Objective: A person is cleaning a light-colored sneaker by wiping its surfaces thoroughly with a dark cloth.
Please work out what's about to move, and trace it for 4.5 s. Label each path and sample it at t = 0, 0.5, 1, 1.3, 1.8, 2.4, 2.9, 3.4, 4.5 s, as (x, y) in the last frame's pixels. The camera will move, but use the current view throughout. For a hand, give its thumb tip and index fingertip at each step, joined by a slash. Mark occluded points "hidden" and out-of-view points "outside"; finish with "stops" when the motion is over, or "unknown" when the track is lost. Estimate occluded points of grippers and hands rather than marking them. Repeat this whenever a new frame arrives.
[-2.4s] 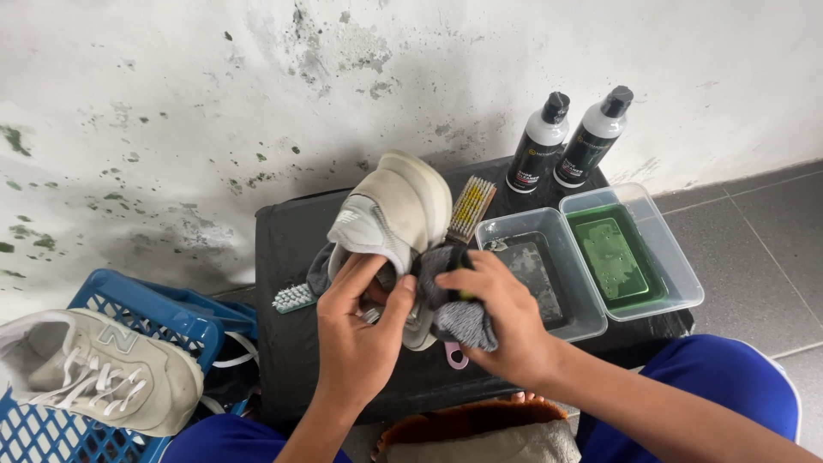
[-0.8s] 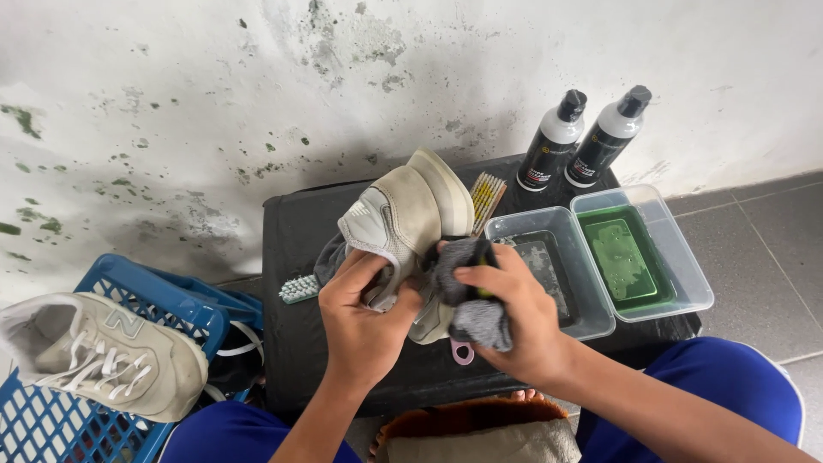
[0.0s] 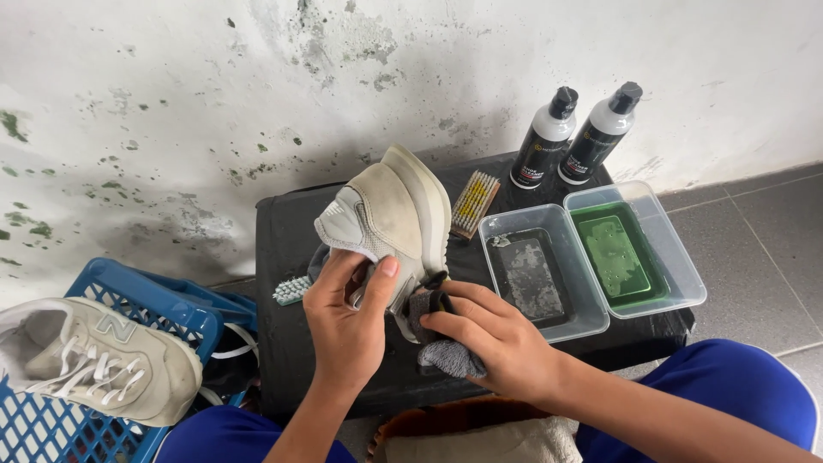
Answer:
beige sneaker: (390, 231) (404, 225) (382, 233) (395, 241) (378, 233) (371, 240) (368, 238) (372, 237) (364, 239)
fluffy grey cloth: (442, 332) (457, 306) (439, 343) (497, 274) (448, 294) (449, 359) (480, 297) (457, 338) (445, 331)
left hand: (390, 263)/(396, 255) (405, 269)/(406, 261) (393, 263)/(385, 260) (408, 266)/(398, 241) (390, 265)/(385, 256) (378, 261)/(367, 287) (378, 255)/(367, 246) (380, 253)/(368, 245) (370, 259)/(365, 254)
right hand: (433, 359)/(429, 319) (434, 342)/(448, 293) (447, 390)/(424, 340) (480, 293)/(496, 256) (451, 326)/(437, 273) (438, 385)/(438, 339) (477, 324)/(468, 273) (466, 346)/(443, 316) (452, 356)/(436, 308)

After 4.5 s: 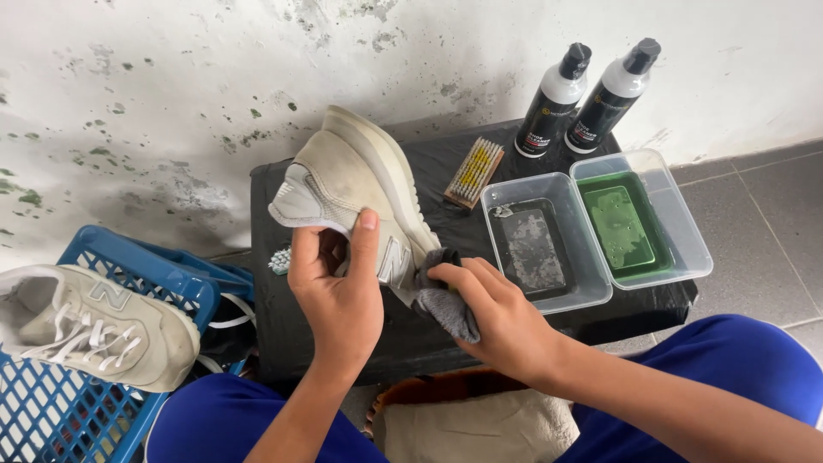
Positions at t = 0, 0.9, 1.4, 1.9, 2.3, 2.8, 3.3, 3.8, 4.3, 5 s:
beige sneaker: (360, 199) (427, 211) (446, 216) (460, 213) (438, 206) (413, 220) (395, 262) (386, 255) (373, 250) (339, 256)
fluffy grey cloth: (444, 298) (554, 260) (535, 256) (542, 271) (507, 272) (509, 274) (552, 222) (526, 252) (488, 299) (464, 319)
left hand: (367, 220)/(361, 215) (454, 262)/(432, 237) (480, 276)/(470, 231) (483, 275)/(473, 234) (457, 258)/(439, 217) (409, 246)/(392, 208) (331, 261)/(339, 248) (333, 225)/(351, 225) (325, 219)/(342, 219) (269, 224)/(311, 192)
right hand: (450, 324)/(435, 275) (514, 261)/(553, 241) (501, 268)/(535, 229) (520, 288)/(543, 254) (485, 298)/(507, 250) (484, 299)/(493, 248) (525, 222)/(554, 188) (493, 264)/(522, 217) (470, 326)/(477, 286) (458, 350)/(441, 301)

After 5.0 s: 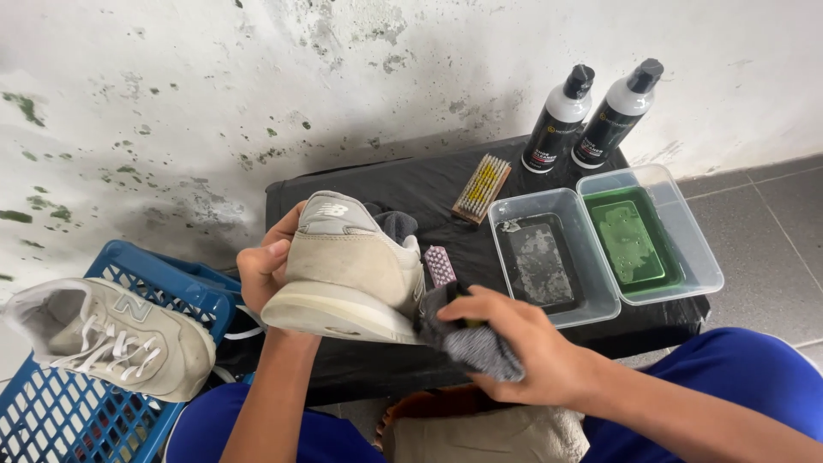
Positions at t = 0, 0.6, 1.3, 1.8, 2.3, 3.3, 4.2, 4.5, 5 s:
beige sneaker: (347, 273) (371, 290) (359, 280) (395, 294) (348, 270) (345, 284) (327, 265) (316, 264) (304, 259)
fluffy grey cloth: (468, 334) (464, 315) (456, 297) (464, 284) (438, 295) (441, 302) (421, 315) (422, 323) (434, 318)
left hand: (281, 243)/(321, 213) (328, 262)/(349, 254) (298, 258)/(331, 230) (365, 264)/(393, 256) (291, 252)/(329, 210) (277, 259)/(323, 220) (267, 240)/(302, 225) (254, 240)/(276, 235) (245, 228)/(259, 230)
right hand: (463, 365)/(446, 317) (453, 431)/(450, 298) (444, 332)/(446, 267) (453, 331)/(466, 274) (451, 330)/(429, 307) (428, 326)/(426, 290) (433, 343)/(403, 321) (441, 347)/(410, 327) (446, 338)/(421, 323)

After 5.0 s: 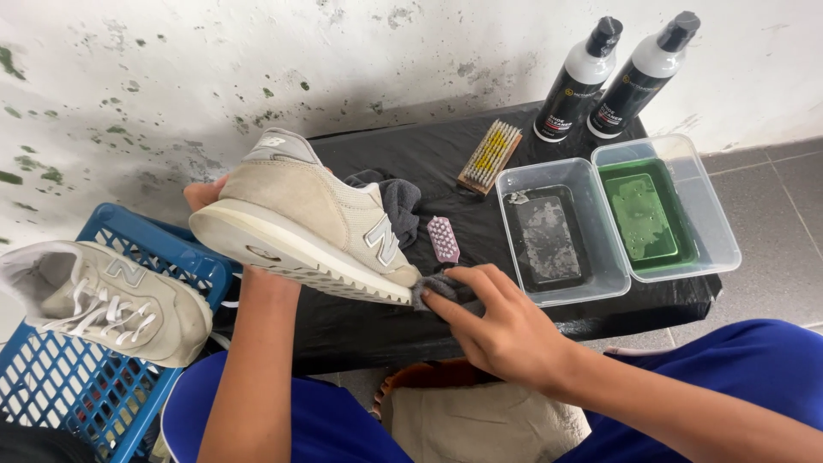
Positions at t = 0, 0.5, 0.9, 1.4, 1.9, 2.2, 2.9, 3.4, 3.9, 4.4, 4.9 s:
beige sneaker: (304, 221) (318, 219) (325, 223) (322, 224) (332, 227) (330, 228) (319, 257) (321, 261) (357, 256) (331, 240) (368, 243)
fluffy grey cloth: (441, 288) (438, 274) (450, 272) (465, 252) (468, 256) (463, 274) (447, 278) (441, 290) (479, 267) (438, 293) (461, 277)
left hand: (238, 184)/(254, 188) (249, 193)/(257, 204) (252, 192)/(254, 211) (243, 193)/(245, 218) (249, 198)/(252, 226) (256, 178)/(267, 204) (255, 186)/(285, 210) (252, 192)/(303, 218) (320, 190)/(363, 204) (280, 172)/(331, 178) (333, 175)/(331, 218)
right hand: (453, 310)/(428, 293) (444, 293)/(422, 272) (458, 296)/(437, 275) (470, 275)/(452, 252) (476, 273)/(455, 253) (479, 291)/(445, 284) (452, 305)/(431, 272) (446, 312)/(429, 286) (487, 281)/(460, 258) (456, 309)/(418, 294) (478, 290)/(447, 271)

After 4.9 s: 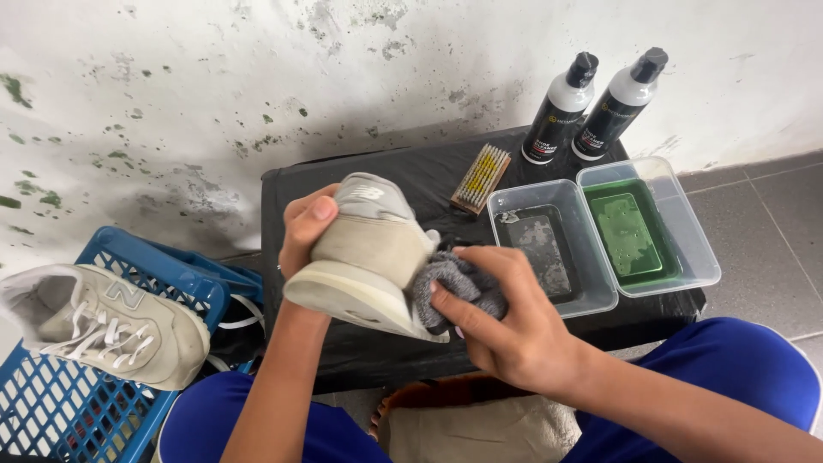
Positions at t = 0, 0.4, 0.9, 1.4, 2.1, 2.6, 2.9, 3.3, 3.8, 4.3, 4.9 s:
beige sneaker: (366, 260) (349, 263) (354, 272) (348, 276) (351, 264) (340, 251) (343, 249) (339, 239) (339, 241) (342, 251) (388, 266)
fluffy grey cloth: (454, 291) (452, 293) (456, 252) (453, 257) (457, 271) (451, 293) (444, 297) (455, 292) (462, 296) (469, 280) (481, 284)
left hand: (335, 198)/(333, 237) (307, 207)/(350, 212) (313, 217)/(342, 230) (307, 215)/(331, 241) (301, 205)/(333, 221) (293, 194)/(321, 213) (308, 198)/(345, 204) (291, 196)/(311, 214) (296, 192)/(321, 207) (290, 198)/(319, 209) (373, 211)/(371, 245)
right hand: (470, 303)/(440, 285) (470, 308)/(432, 298) (472, 270)/(440, 249) (464, 277)/(432, 257) (482, 279)/(444, 271) (480, 300)/(428, 299) (454, 312)/(422, 302) (499, 317)/(437, 301) (499, 313)/(443, 301) (489, 296)/(452, 281) (486, 302)/(448, 295)

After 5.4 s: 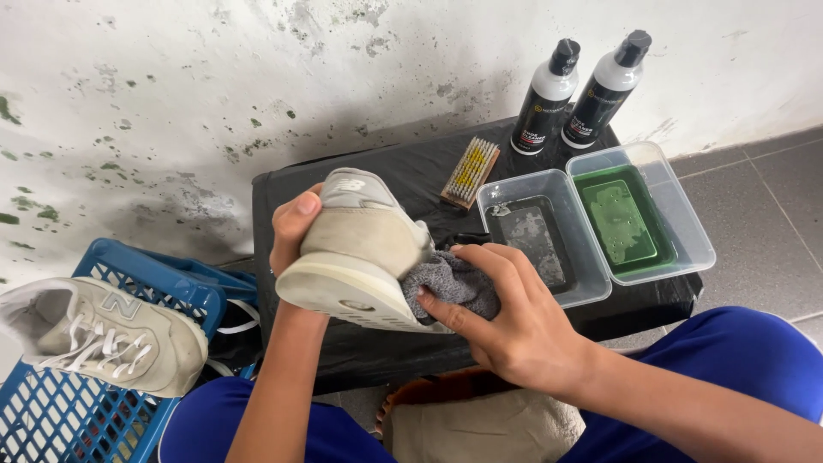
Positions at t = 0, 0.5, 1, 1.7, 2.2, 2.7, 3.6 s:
beige sneaker: (358, 252) (360, 257) (366, 260) (279, 252) (241, 256) (269, 263) (306, 221)
fluffy grey cloth: (450, 280) (464, 256) (457, 274) (443, 248) (438, 190) (449, 191) hidden
dark grey cloth with yellow underside: (380, 216) (380, 216) (380, 216) (380, 216) (380, 216) (349, 212) (393, 204)
left hand: (313, 193)/(324, 234) (319, 195)/(334, 232) (329, 205)/(336, 242) (256, 204)/(281, 221) (233, 187)/(255, 196) (207, 216)/(232, 219) (251, 195)/(281, 206)
right hand: (493, 309)/(428, 291) (478, 268)/(444, 259) (462, 296)/(440, 277) (464, 275)/(421, 256) (393, 259)/(393, 229) (367, 219)/(357, 204) (347, 285)/(356, 212)

